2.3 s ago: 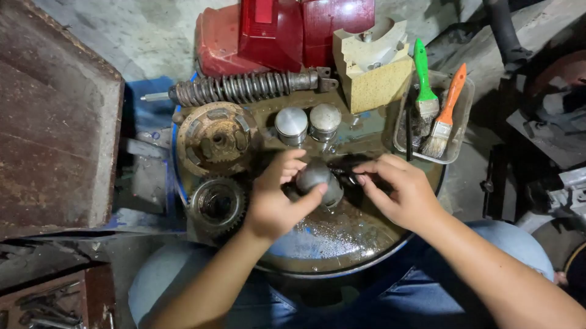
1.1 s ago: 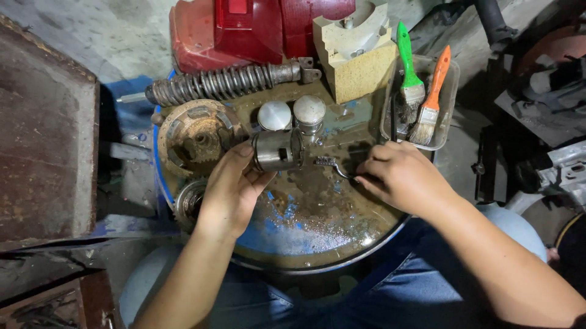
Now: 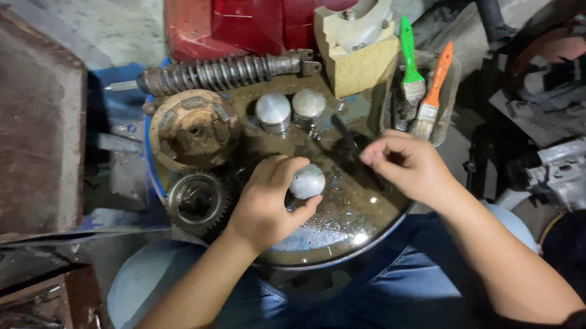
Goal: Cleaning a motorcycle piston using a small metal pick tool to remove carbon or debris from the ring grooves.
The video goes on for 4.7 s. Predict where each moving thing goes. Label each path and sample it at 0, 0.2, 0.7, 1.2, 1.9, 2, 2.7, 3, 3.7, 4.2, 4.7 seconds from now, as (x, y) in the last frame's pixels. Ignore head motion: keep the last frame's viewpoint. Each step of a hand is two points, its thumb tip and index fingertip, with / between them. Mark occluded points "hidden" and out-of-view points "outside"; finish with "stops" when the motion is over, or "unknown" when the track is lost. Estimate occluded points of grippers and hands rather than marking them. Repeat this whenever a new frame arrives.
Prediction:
small black wire brush: (357, 152) (365, 138) (374, 128) (350, 154) (336, 170) (337, 171) (341, 169) (340, 170) (339, 169) (341, 161) (364, 150)
left hand: (317, 193)/(306, 162) (319, 194)/(310, 162) (317, 196)/(311, 163) (314, 185)/(304, 160) (303, 169)/(302, 159) (301, 162)/(312, 163) (308, 157)/(312, 160) (328, 155)/(324, 160) (309, 169)/(301, 166) (293, 152)/(294, 154) (337, 148)/(368, 133)
right hand: (368, 160)/(366, 162) (373, 147)/(369, 151) (379, 143)/(375, 140) (355, 162)/(359, 158) (345, 170)/(350, 167) (344, 170)/(350, 168) (347, 171)/(355, 173) (347, 171)/(358, 171) (348, 175)/(351, 169) (362, 164)/(372, 161) (367, 162)/(363, 148)

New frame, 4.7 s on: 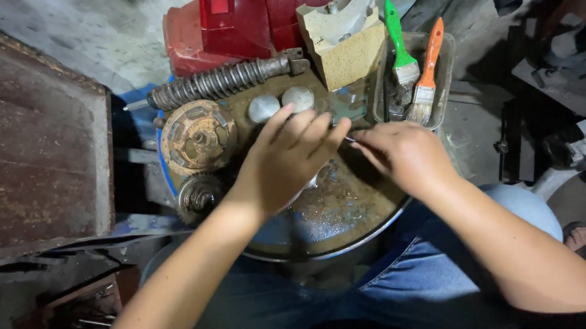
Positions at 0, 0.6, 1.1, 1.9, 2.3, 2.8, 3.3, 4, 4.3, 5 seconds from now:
metal piston with skirt ports: (308, 180) (288, 172) (280, 148) (282, 152) (280, 158) (289, 159) stops
small black wire brush: (352, 140) (356, 130) (360, 128) (352, 133) (352, 139) (358, 136) (336, 162) (345, 141) (350, 133) (343, 145)
left hand: (321, 140)/(345, 122) (300, 187)/(279, 151) (276, 173)/(259, 127) (283, 179)/(266, 147) (280, 183)/(258, 146) (277, 176)/(287, 164) (282, 169)/(275, 154) (282, 169)/(274, 158) (283, 169)/(275, 156) (289, 176)/(279, 156)
right hand: (357, 151)/(353, 138) (373, 137)/(370, 132) (374, 134)/(371, 131) (364, 139)/(360, 133) (362, 144)/(359, 141) (367, 144)/(364, 139) (351, 158)/(343, 158) (363, 145)/(358, 141) (366, 135)/(360, 133) (359, 154)/(355, 148)

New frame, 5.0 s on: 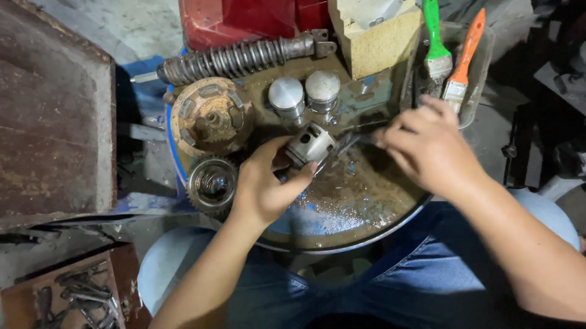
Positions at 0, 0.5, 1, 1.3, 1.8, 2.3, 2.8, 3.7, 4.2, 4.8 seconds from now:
metal piston with skirt ports: (310, 147) (316, 153) (310, 147) (329, 163) (334, 166) (334, 162) (323, 158) (326, 155) (319, 158) (316, 162)
small black wire brush: (366, 139) (382, 121) (373, 145) (376, 129) (372, 131) (373, 132) (368, 140) (379, 171) (397, 147) (395, 144)
left hand: (310, 168)/(299, 145) (316, 172)/(303, 142) (310, 171)/(290, 140) (324, 185)/(315, 152) (326, 193)/(317, 151) (326, 179)/(322, 157) (315, 170)/(311, 154) (320, 171)/(313, 147) (318, 184)/(298, 142) (326, 175)/(295, 145)
right hand: (383, 150)/(380, 144) (398, 127)/(392, 122) (388, 150)/(386, 145) (390, 132)/(385, 129) (382, 134)/(379, 129) (384, 138)/(377, 134) (378, 146)/(376, 145) (394, 170)/(399, 174) (408, 152)/(406, 149) (405, 149)/(402, 146)

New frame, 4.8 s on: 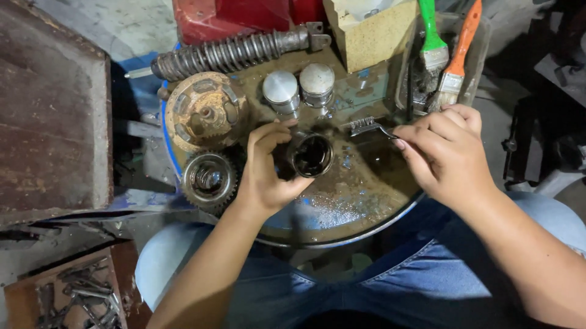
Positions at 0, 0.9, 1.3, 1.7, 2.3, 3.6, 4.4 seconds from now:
metal piston with skirt ports: (309, 154) (307, 141) (306, 141) (301, 139) (305, 144) (312, 159) (319, 153)
small black wire brush: (389, 135) (389, 133) (385, 135) (383, 135) (378, 137) (348, 143) (364, 126)
left hand: (320, 168)/(287, 137) (314, 161)/(290, 127) (314, 161)/(288, 126) (310, 157)/(285, 123) (314, 162)/(290, 126) (316, 181)/(305, 139) (316, 169)/(308, 139)
right hand: (399, 140)/(396, 137) (397, 136)/(395, 135) (394, 137)/(391, 136) (391, 138)/(388, 137) (388, 141)/(386, 139) (357, 149)/(360, 144) (349, 149)/(355, 139)

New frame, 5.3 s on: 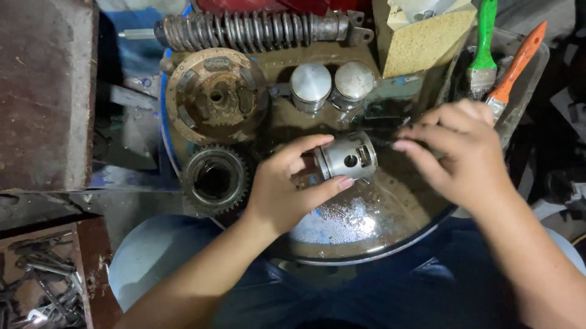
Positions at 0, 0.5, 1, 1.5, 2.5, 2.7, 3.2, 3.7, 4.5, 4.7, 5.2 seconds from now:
metal piston with skirt ports: (346, 158) (352, 169) (347, 163) (343, 159) (349, 166) (346, 162) (349, 167) (351, 168) (351, 166) (350, 167) (354, 173)
small black wire brush: (392, 142) (386, 152) (395, 144) (395, 143) (388, 150) (402, 142) (392, 152) (393, 144) (398, 145) (400, 146) (398, 155)
left hand: (346, 184)/(335, 143) (354, 196)/(341, 152) (344, 183)/(336, 147) (339, 174)/(333, 143) (347, 189)/(338, 147) (345, 187)/(334, 144) (350, 198)/(338, 149) (351, 198)/(340, 150) (350, 197)/(340, 148) (348, 197)/(338, 148) (351, 200)/(342, 152)
right hand: (396, 151)/(402, 136) (380, 163)/(382, 152) (394, 151)/(405, 139) (400, 147)/(419, 142) (380, 163)/(394, 151) (394, 153)/(405, 137) (378, 165)/(390, 147) (382, 160)/(394, 142) (385, 162)/(404, 140) (389, 161)/(409, 135) (383, 169)/(394, 151)

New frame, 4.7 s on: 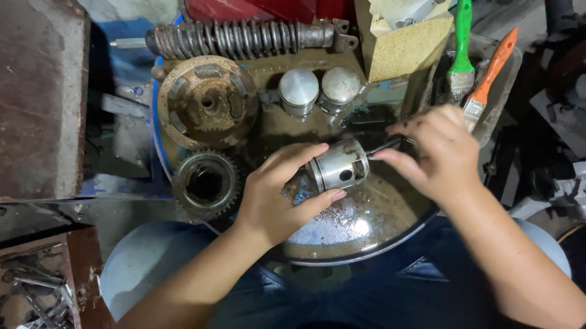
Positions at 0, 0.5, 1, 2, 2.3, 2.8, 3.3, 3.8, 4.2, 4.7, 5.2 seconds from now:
left hand: (337, 196)/(326, 148) (340, 198)/(330, 152) (337, 193)/(328, 151) (332, 186)/(324, 144) (334, 190)/(322, 145) (341, 198)/(333, 154) (336, 195)/(328, 151) (341, 196)/(331, 153) (344, 200)/(333, 154) (338, 193)/(326, 149) (330, 182)/(323, 146)
right hand: (376, 160)/(394, 135) (370, 168)/(380, 151) (374, 163)/(402, 148) (382, 159)/(404, 145) (383, 145)/(400, 132) (376, 158)/(387, 139) (374, 155)/(387, 141) (371, 161)/(382, 142) (370, 165)/(383, 149) (383, 158)/(414, 144) (393, 153)/(432, 142)

